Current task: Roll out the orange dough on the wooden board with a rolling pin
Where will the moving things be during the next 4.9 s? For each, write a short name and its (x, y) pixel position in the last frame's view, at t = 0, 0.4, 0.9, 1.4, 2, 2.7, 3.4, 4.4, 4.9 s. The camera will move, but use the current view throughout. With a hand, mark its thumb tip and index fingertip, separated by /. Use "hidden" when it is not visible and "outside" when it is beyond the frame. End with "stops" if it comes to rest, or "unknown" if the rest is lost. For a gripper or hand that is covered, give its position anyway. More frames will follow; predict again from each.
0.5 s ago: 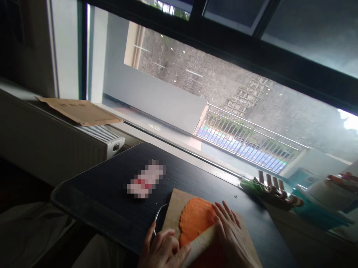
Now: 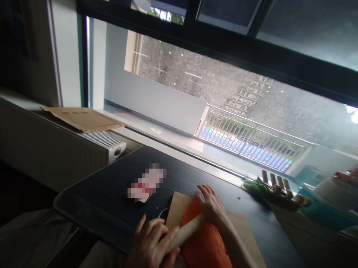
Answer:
wooden rolling pin: (186, 232) (203, 250) (186, 228) (181, 216) (182, 216) (187, 220) (193, 234) (200, 217) (202, 203)
right hand: (199, 194)/(199, 187) (217, 221)/(213, 208) (205, 196)/(205, 186) (202, 190)/(203, 184) (198, 190)/(199, 184) (201, 194)/(200, 186) (215, 221)/(211, 210) (221, 216)/(218, 208) (223, 196)/(221, 196)

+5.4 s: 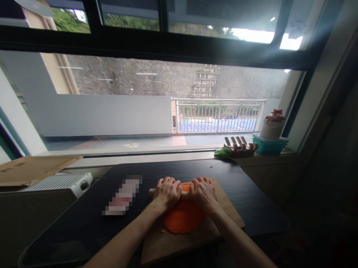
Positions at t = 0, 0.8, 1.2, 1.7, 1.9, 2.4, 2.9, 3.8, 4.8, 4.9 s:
wooden rolling pin: (180, 194) (179, 194) (181, 186) (181, 191) (181, 191) (183, 184) (179, 198) (179, 201) stops
left hand: (181, 183)/(181, 185) (180, 185)/(179, 186) (183, 172)/(180, 174) (181, 181)/(179, 184) (181, 181)/(179, 184) (183, 170)/(180, 171) (175, 196)/(177, 189) (178, 191)/(177, 184) (174, 182)/(170, 175) (173, 185)/(170, 178)
right hand: (193, 184)/(193, 186) (193, 183)/(193, 187) (194, 172)/(194, 174) (193, 179)/(193, 182) (193, 179)/(193, 182) (195, 169)/(195, 171) (191, 193)/(192, 188) (188, 201)/(189, 191) (189, 180)/(192, 179) (189, 183)/(193, 179)

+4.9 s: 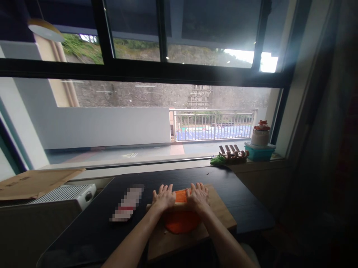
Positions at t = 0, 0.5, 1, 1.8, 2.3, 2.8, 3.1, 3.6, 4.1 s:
wooden rolling pin: (177, 206) (177, 213) (176, 203) (179, 217) (180, 210) (187, 202) (189, 207) (195, 218) (194, 210)
left hand: (174, 192)/(171, 186) (173, 201)/(173, 193) (174, 188)/(170, 180) (174, 210)/(174, 201) (172, 193)/(171, 187) unknown
right hand: (188, 190)/(191, 186) (189, 199)/(191, 194) (188, 182)/(190, 184) (190, 206)/(190, 202) (196, 190)/(194, 186) (197, 183)/(197, 177) (199, 191)/(200, 186) (205, 209)/(204, 207) (204, 224)/(203, 208)

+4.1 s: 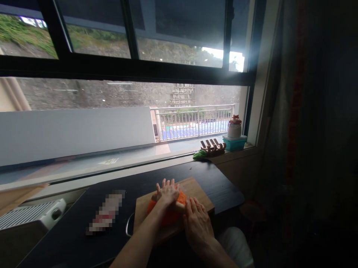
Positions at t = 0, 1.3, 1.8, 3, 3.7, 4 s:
wooden rolling pin: (177, 205) (177, 206) (175, 211) (176, 210) (178, 208) (176, 214)
left hand: (177, 185)/(174, 181) (177, 188)/(177, 185) (172, 196)/(173, 190) (178, 194)/(178, 181) (182, 191)/(180, 181) (180, 201)/(179, 190)
right hand: (186, 215)/(185, 201) (189, 214)/(186, 201) (186, 224)/(182, 210) (192, 214)/(188, 209) (194, 216)/(190, 206) (193, 221)/(189, 212)

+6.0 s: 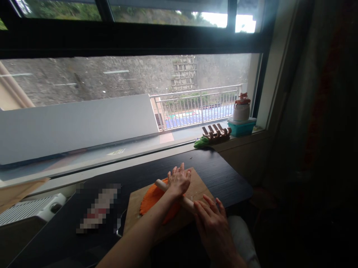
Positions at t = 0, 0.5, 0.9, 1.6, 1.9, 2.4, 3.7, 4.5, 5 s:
wooden rolling pin: (180, 197) (173, 204) (178, 193) (176, 200) (174, 195) (177, 199) (164, 199) (169, 200) (156, 209)
left hand: (189, 170)/(183, 164) (174, 190)/(172, 177) (170, 177)/(165, 170) (169, 196)/(167, 183) (166, 200)/(168, 191) (171, 209)/(172, 193) (152, 214)/(157, 199) (166, 218)/(164, 202) (150, 230)/(150, 211)
right hand: (198, 212)/(192, 203) (186, 213)/(178, 201) (192, 177)/(191, 174) (186, 183)/(186, 175) (177, 172)/(178, 167) (179, 176)/(179, 169) (160, 178)/(160, 174) (163, 178)/(161, 172) (132, 191)/(136, 180)

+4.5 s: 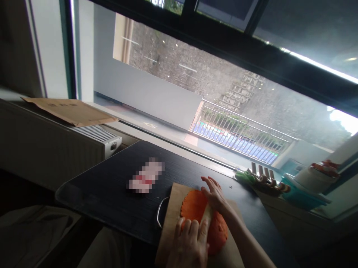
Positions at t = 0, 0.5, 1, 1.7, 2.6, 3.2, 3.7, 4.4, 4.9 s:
wooden rolling pin: (206, 218) (192, 217) (196, 217) (199, 219) (200, 211) (192, 213) (202, 210) (197, 212) (193, 216)
left hand: (202, 239)/(207, 219) (188, 240)/(195, 219) (193, 239)/(196, 219) (210, 249)/(208, 234) (211, 186)/(208, 184) (193, 184)/(190, 178) (214, 185)/(209, 181) (204, 188)/(199, 178) (194, 191)/(192, 182)
right hand: (204, 188)/(201, 178) (174, 177)/(177, 168) (193, 180)/(195, 173) (186, 175)/(188, 169) (207, 231)/(208, 212) (201, 235)/(198, 217) (212, 237)/(207, 214) (212, 236)/(205, 215) (209, 248)/(200, 221)

